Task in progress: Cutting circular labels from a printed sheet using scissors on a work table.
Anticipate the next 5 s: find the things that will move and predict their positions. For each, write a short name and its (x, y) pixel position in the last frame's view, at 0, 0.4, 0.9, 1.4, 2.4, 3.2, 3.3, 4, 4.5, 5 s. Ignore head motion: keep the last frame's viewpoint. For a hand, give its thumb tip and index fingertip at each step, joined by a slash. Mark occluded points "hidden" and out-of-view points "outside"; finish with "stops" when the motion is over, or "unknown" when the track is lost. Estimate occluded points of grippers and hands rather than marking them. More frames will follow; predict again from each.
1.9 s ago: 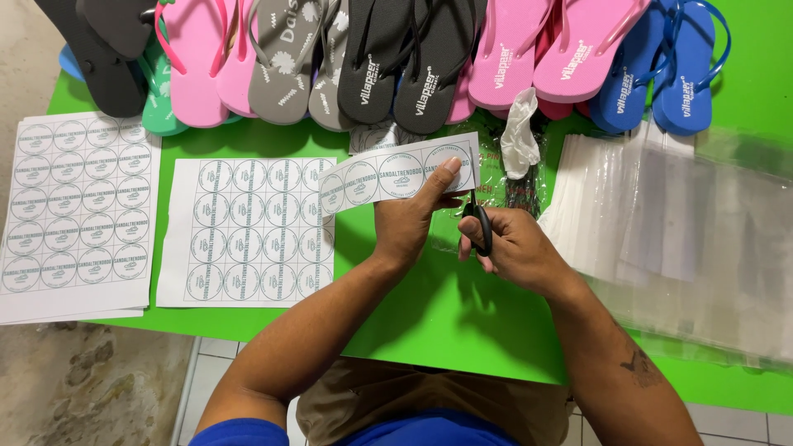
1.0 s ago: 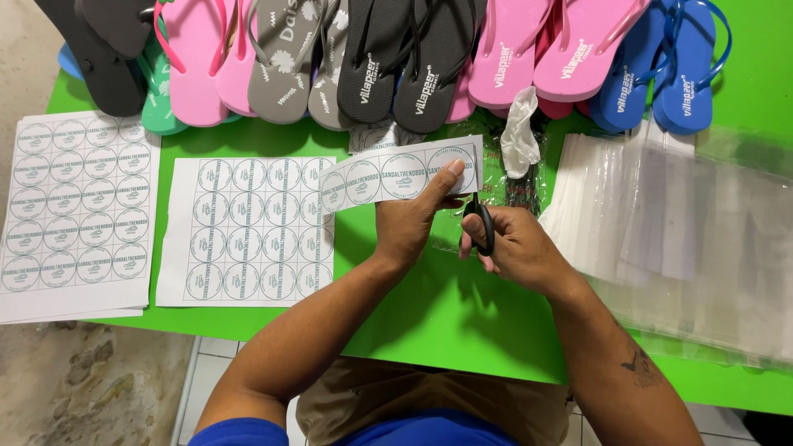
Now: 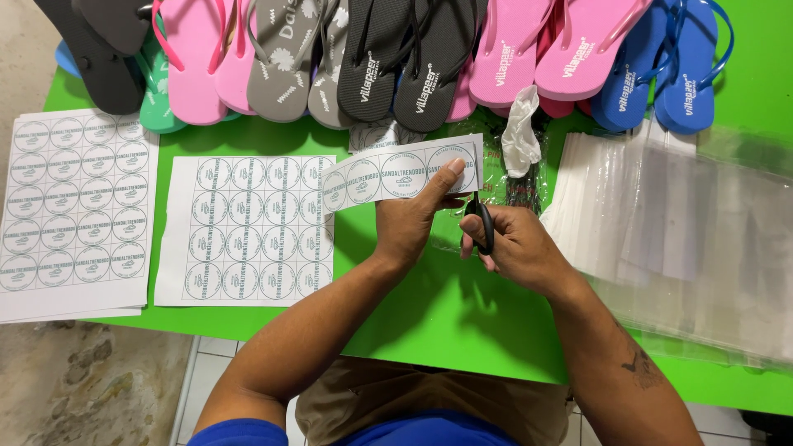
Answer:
black-handled scissors: (478, 212) (478, 211) (482, 207) (482, 207) (485, 208) (485, 208) (485, 208) (514, 182) (562, 168) (579, 172)
paper strip of circular labels: (403, 172) (403, 172) (405, 174) (405, 174) (407, 178) (408, 178) (407, 178) (403, 173) (441, 157) (429, 156)
left hand: (463, 168)/(446, 156) (464, 169)/(447, 157) (467, 171)/(450, 160) (463, 173)/(447, 161) (468, 177)/(453, 168) (465, 176)/(451, 166) (466, 174)/(452, 164) (475, 170)/(459, 167) (462, 162)/(456, 172) (464, 173)/(459, 183)
right hand: (462, 212)/(466, 248) (461, 214)/(466, 250) (467, 210)/(467, 247) (465, 211)/(467, 247) (469, 209)/(468, 249) (466, 209)/(468, 247) (466, 209)/(468, 246) (500, 185)/(484, 215) (510, 178)/(547, 162) (537, 165)/(536, 163)

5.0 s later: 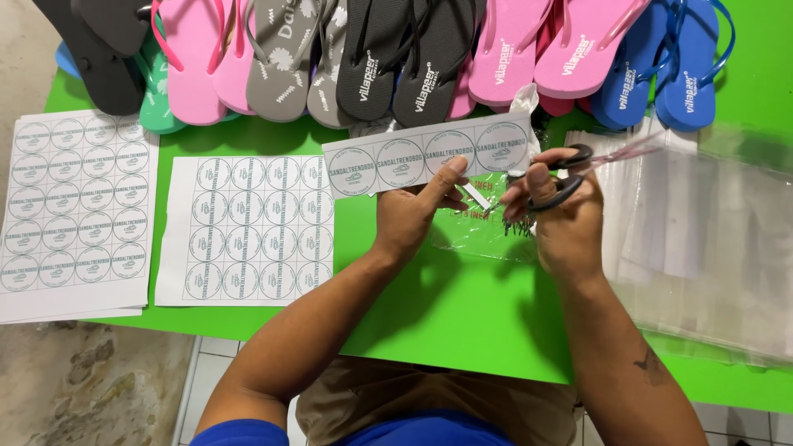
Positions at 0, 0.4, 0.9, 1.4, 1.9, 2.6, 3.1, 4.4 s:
black-handled scissors: (577, 170) (481, 211) (477, 214) stops
paper strip of circular labels: (428, 155) (391, 137) (420, 154) stops
left hand: (462, 171)/(457, 182) (433, 144)/(428, 141) (459, 169)/(458, 174) (462, 167)/(460, 174) (464, 164)/(461, 170) (463, 164)/(461, 166) stops
right hand: (535, 164)/(534, 162) (469, 209)/(462, 246) (466, 216)/(469, 255) (464, 218)/(467, 256) (464, 217)/(465, 255) (464, 216)/(464, 255) (463, 217)/(467, 256) (459, 219)/(467, 260)

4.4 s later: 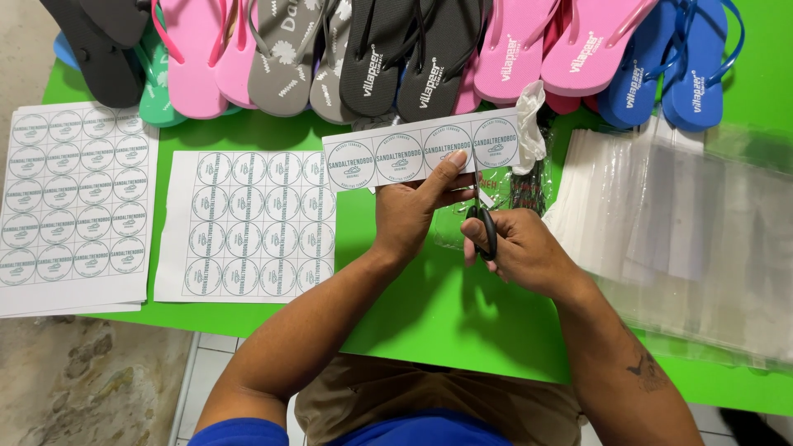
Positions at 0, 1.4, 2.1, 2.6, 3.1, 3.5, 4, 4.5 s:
left hand: (467, 160)/(463, 159) (464, 158)/(460, 159) (468, 157)/(463, 158) (466, 160)/(459, 158) (468, 157)/(463, 159) (468, 157)/(462, 157) (463, 156)/(454, 153) (459, 163)/(444, 153)

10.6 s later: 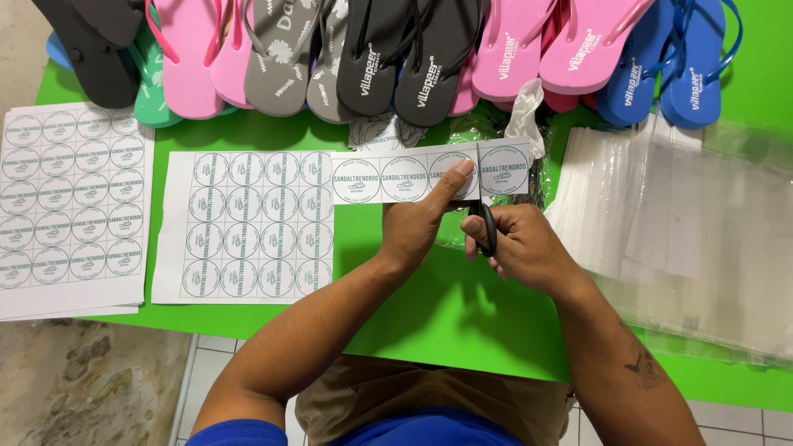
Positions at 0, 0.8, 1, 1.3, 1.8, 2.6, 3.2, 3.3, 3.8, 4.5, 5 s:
black-handled scissors: (482, 211) (480, 210) (481, 209) (482, 209) (482, 209) (479, 209) (529, 182) (549, 178) (609, 171) (638, 172) (590, 166)
paper strip of circular labels: (430, 173) (427, 172) (429, 173) (432, 175) (432, 175) (430, 176) (375, 151) (390, 160) (405, 166) (485, 200) (491, 280)
single square paper label: hidden hidden hidden hidden hidden hidden (460, 138) (477, 154) (542, 152) (574, 141) (525, 158)
left hand: (468, 171)/(451, 159) (468, 171)/(451, 160) (469, 170)/(452, 156) (470, 170)/(453, 156) (471, 171)/(454, 159) (469, 172)/(457, 158) (440, 143)/(420, 127) (456, 160)/(439, 143) (441, 155)/(466, 171) (509, 236)/(500, 247) (496, 195)/(447, 198)
right hand: (460, 216)/(470, 255) (461, 215)/(471, 254) (460, 214)/(469, 253) (463, 212)/(470, 253) (462, 213)/(470, 253) (461, 215)/(473, 257) (511, 196)/(484, 191) (490, 190)/(514, 172) (554, 154)/(595, 152) (576, 154)/(624, 158) (536, 158)/(571, 152)

